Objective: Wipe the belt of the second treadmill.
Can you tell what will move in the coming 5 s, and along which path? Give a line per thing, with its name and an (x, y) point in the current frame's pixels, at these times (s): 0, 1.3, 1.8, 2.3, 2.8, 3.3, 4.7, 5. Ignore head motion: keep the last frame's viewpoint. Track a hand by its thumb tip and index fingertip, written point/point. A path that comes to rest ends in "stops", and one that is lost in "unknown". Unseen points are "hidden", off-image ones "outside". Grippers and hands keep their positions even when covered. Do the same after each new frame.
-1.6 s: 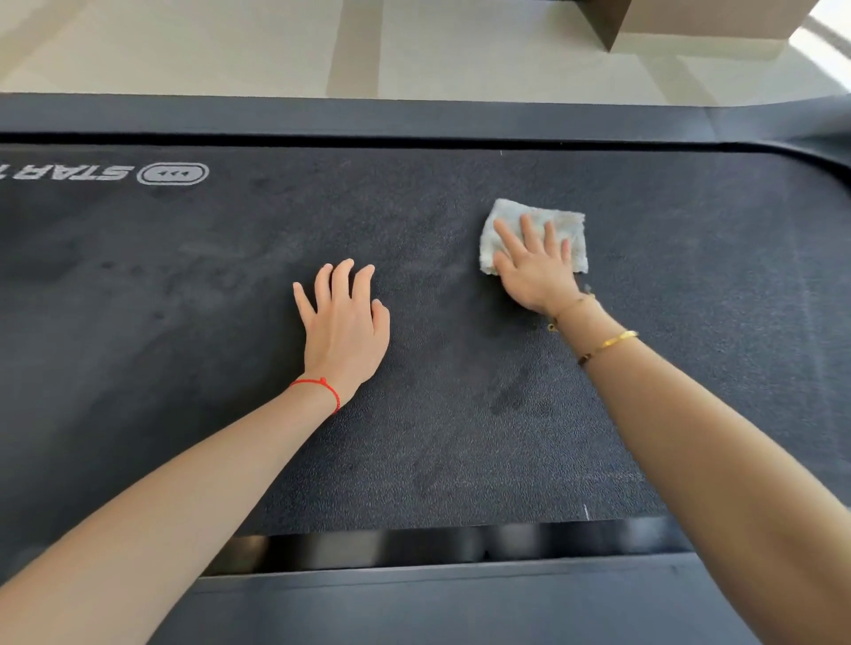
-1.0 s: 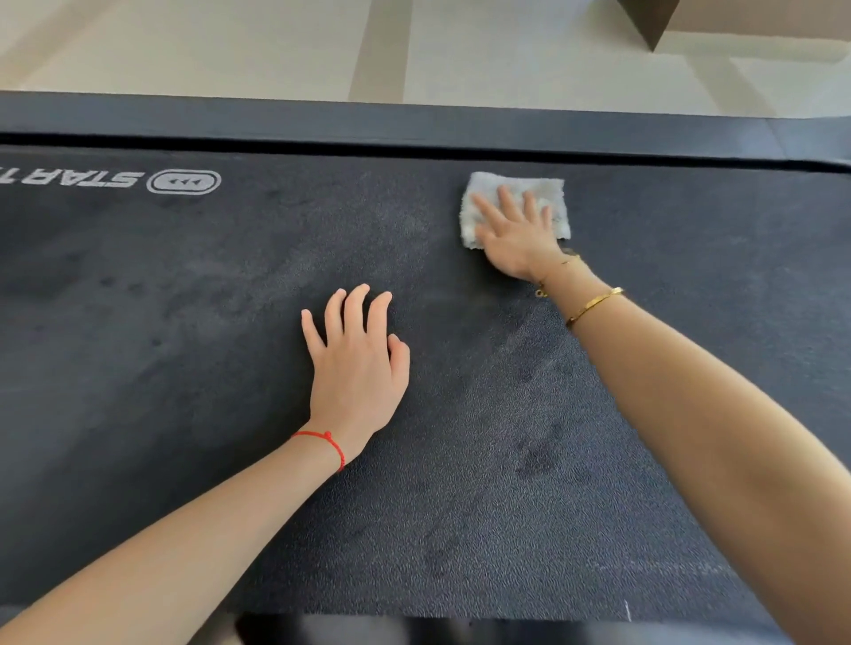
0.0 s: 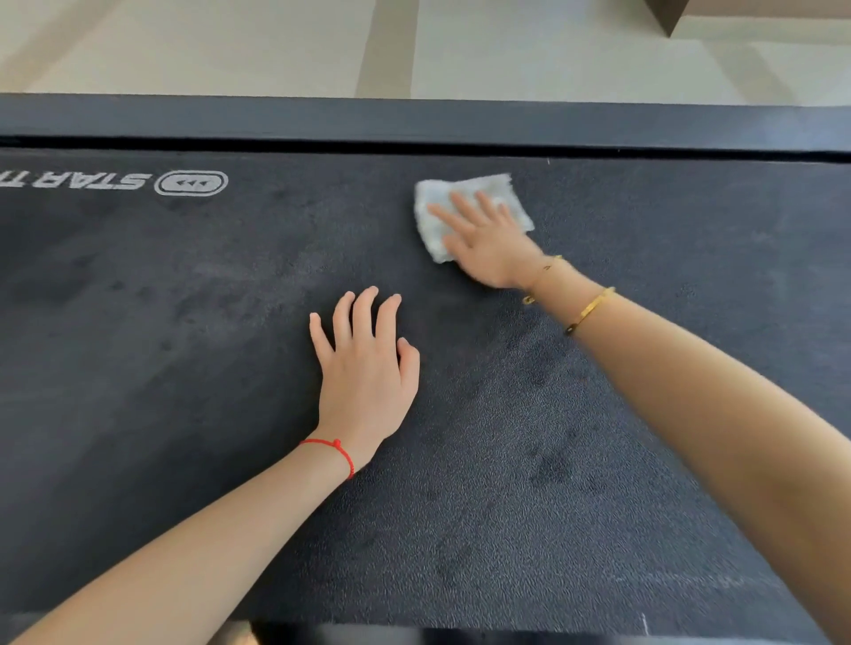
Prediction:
small light gray cleaning cloth: (472, 215) (569, 440) (635, 413) (620, 292) (608, 242) (607, 194) (619, 268) (669, 283)
left hand: (397, 342)/(390, 304) (419, 349)/(416, 300) (505, 320)/(494, 274) (510, 327)/(496, 286) stops
right hand: (451, 235)/(437, 203) (543, 468)/(526, 409) (615, 445)/(584, 394) (598, 320)/(572, 280) (577, 265)/(561, 229) (575, 213)/(564, 181) (598, 292)/(574, 257) (640, 304)/(619, 266)

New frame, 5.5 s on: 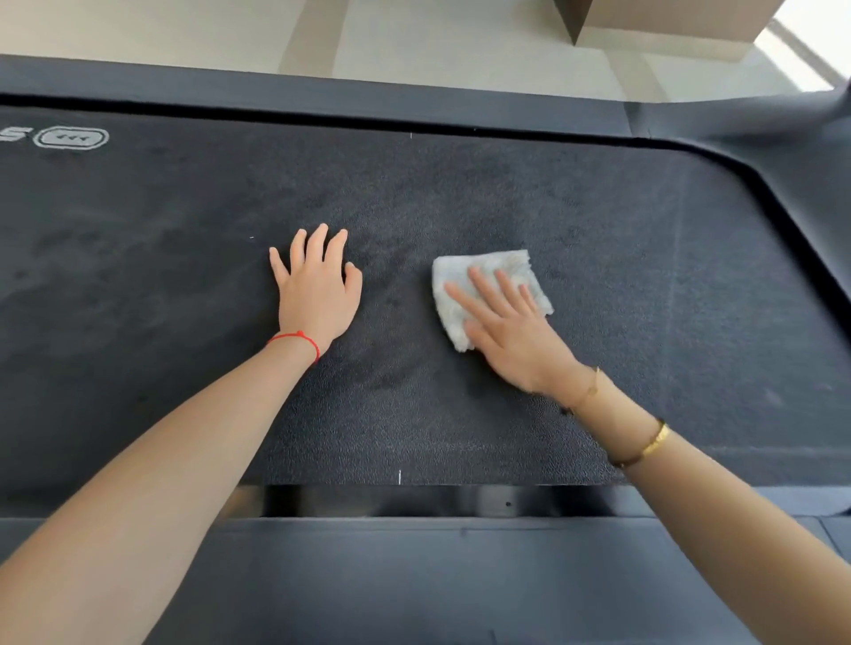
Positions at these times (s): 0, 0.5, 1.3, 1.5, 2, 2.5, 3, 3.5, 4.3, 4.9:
small light gray cleaning cloth: (489, 295) (462, 365) (523, 396) (566, 314) (582, 251) (551, 247) (545, 225) (569, 164) (559, 212) (621, 302)
left hand: (347, 264)/(339, 231) (346, 269)/(341, 237) (457, 288)/(457, 256) (447, 274)/(443, 243) (451, 271)/(438, 242) (454, 279)/(437, 246) (461, 279)/(455, 245) stops
right hand: (469, 320)/(452, 283) (453, 396)/(427, 354) (506, 428)/(484, 379) (548, 334)/(532, 294) (566, 271)/(548, 239) (538, 274)/(515, 243) (528, 245)/(511, 214) (542, 177)/(538, 154) (544, 236)/(529, 201) (601, 328)/(582, 289)

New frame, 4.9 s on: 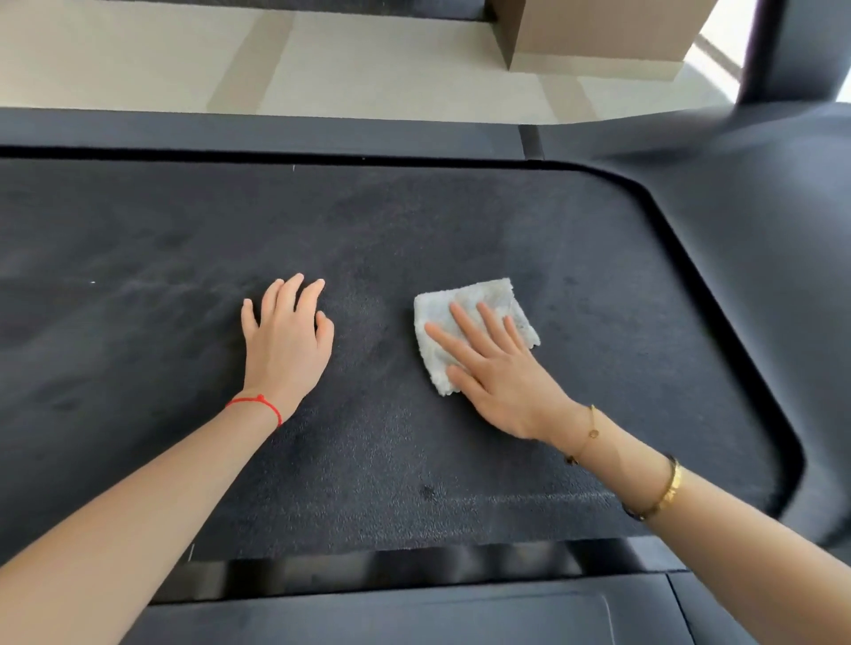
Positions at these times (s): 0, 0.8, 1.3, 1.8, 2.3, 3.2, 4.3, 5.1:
small light gray cleaning cloth: (475, 331) (563, 293) (495, 211) (517, 205) (628, 243) (494, 394) (470, 464) (672, 390)
left hand: (314, 314)/(313, 284) (419, 300)/(417, 267) (418, 301)/(416, 268) (419, 302)/(416, 267) (420, 300)/(417, 268) (373, 349)/(380, 311) stops
right hand: (455, 361)/(435, 319) (540, 311)/(530, 275) (470, 230)/(460, 204) (495, 222)/(486, 194) (597, 257)/(596, 228) (468, 426)/(450, 374) (444, 505)/(422, 445) (630, 404)/(630, 357)

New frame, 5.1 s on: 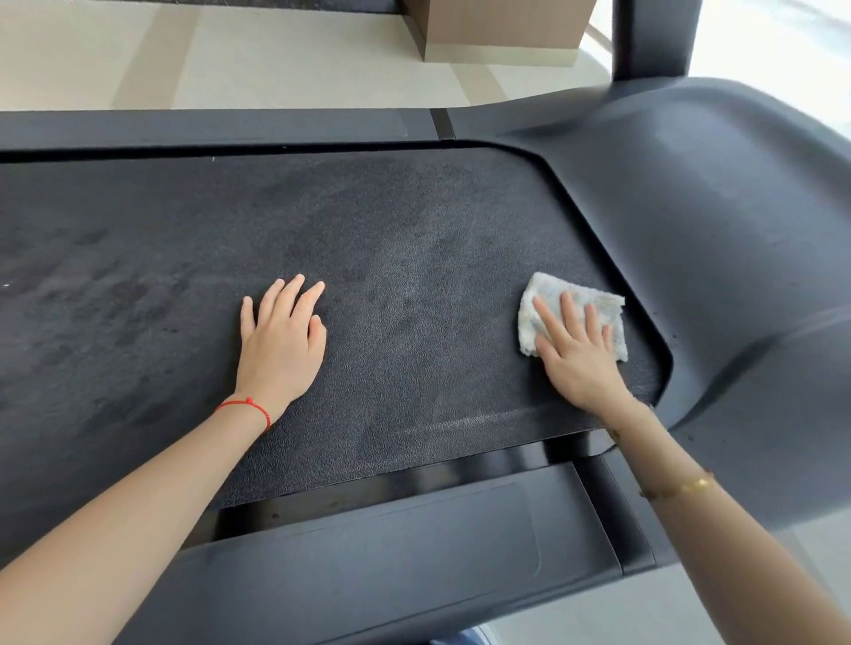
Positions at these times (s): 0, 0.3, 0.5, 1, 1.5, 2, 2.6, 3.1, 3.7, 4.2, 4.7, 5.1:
small light gray cleaning cloth: (572, 319) (491, 307) (457, 332) (432, 331) (461, 260) (502, 230) (440, 183) (483, 168) (463, 178) (388, 297) (396, 290) (281, 285)
left hand: (312, 318)/(316, 285) (311, 317)/(315, 285) (311, 316)/(314, 283) (312, 317)/(314, 284) (310, 318)/(313, 286) (312, 317)/(314, 284) (311, 315)/(314, 284) (313, 312)/(314, 284) (311, 316)/(313, 283) (310, 316)/(310, 284) (182, 340)/(188, 298) (83, 368)/(87, 324)
right hand: (541, 336)/(538, 297) (465, 331)/(453, 291) (441, 362)/(420, 323) (416, 362)/(393, 323) (438, 284)/(428, 247) (481, 247)/(474, 220) (418, 201)/(411, 177) (459, 180)/(459, 160) (445, 194)/(438, 173) (378, 331)/(351, 297) (385, 321)/(359, 286) (262, 316)/(238, 283)

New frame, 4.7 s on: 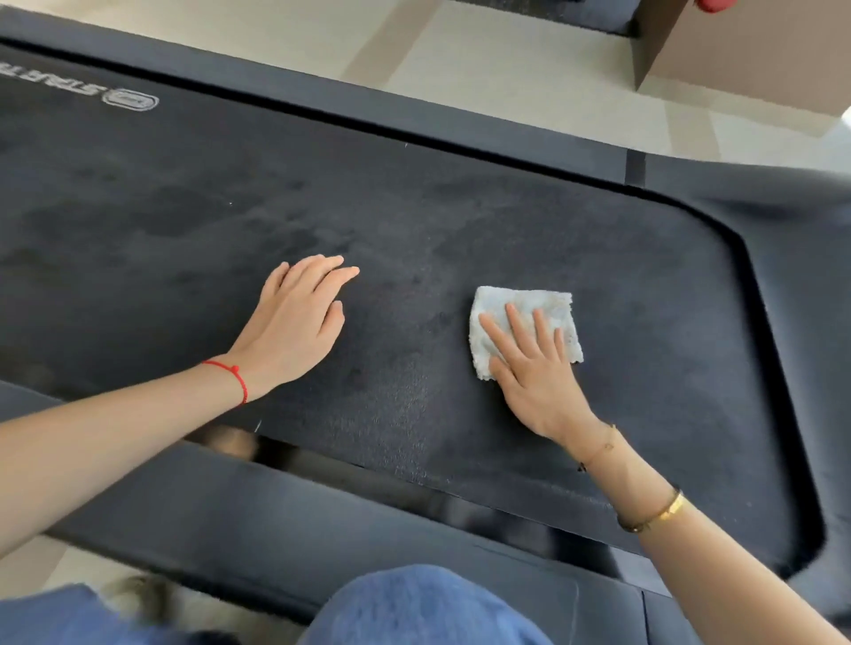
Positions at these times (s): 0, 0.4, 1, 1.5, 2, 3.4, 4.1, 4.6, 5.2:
small light gray cleaning cloth: (524, 330) (422, 283) (402, 333) (252, 338) (272, 275) (141, 199) (70, 237) (106, 251) (99, 192)
left hand: (331, 302)/(348, 269) (256, 293)/(272, 260) (195, 285)/(211, 253) (196, 287)/(211, 254) (192, 285)/(207, 253) (6, 222)/(16, 191) outside outside outside
right hand: (501, 354)/(490, 312) (395, 304)/(388, 268) (375, 349)/(378, 308) (231, 367)/(227, 320) (243, 293)/(246, 254) (116, 222)/(108, 189) (47, 260)/(48, 220) (77, 266)/(95, 229) (66, 206)/(82, 175)

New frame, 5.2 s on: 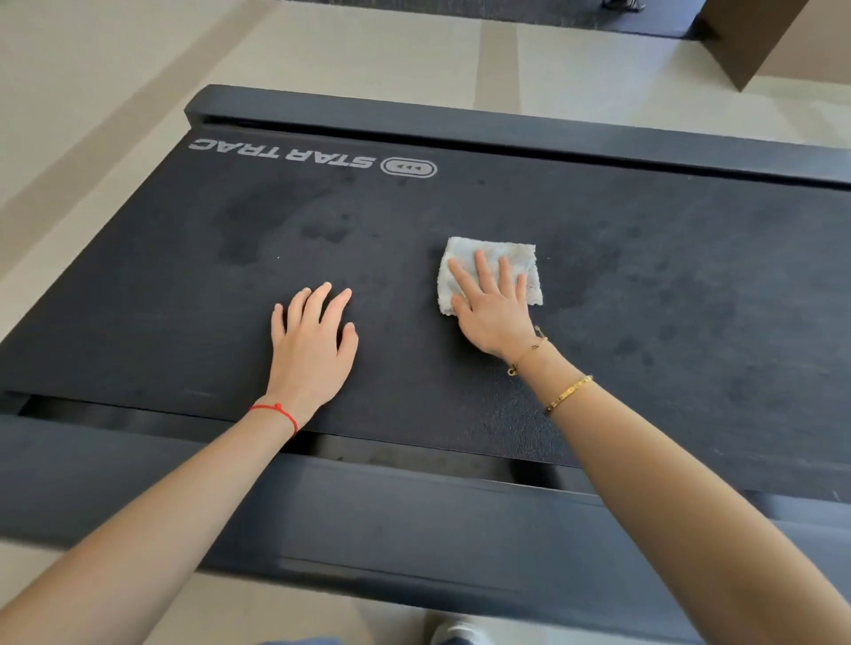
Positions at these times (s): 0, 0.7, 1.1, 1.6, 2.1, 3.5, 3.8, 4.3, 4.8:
small light gray cleaning cloth: (489, 275) (453, 254) (465, 238) (318, 252) (358, 161) (283, 324) (288, 324) (264, 317) (194, 284)
left hand: (345, 326)/(341, 292) (346, 326)/(341, 294) (319, 318)/(317, 287) (220, 303)/(219, 272) (193, 289)/(191, 259) (180, 325)/(189, 296) (181, 333)/(190, 307) (177, 329)/(190, 300) (63, 310)/(85, 281)
right hand: (460, 295)/(455, 259) (430, 277)/(418, 243) (446, 258)/(434, 228) (311, 280)/(286, 253) (333, 177)/(333, 155) (286, 313)/(332, 269) (284, 315)/(329, 281) (273, 305)/(294, 286) (200, 266)/(239, 247)

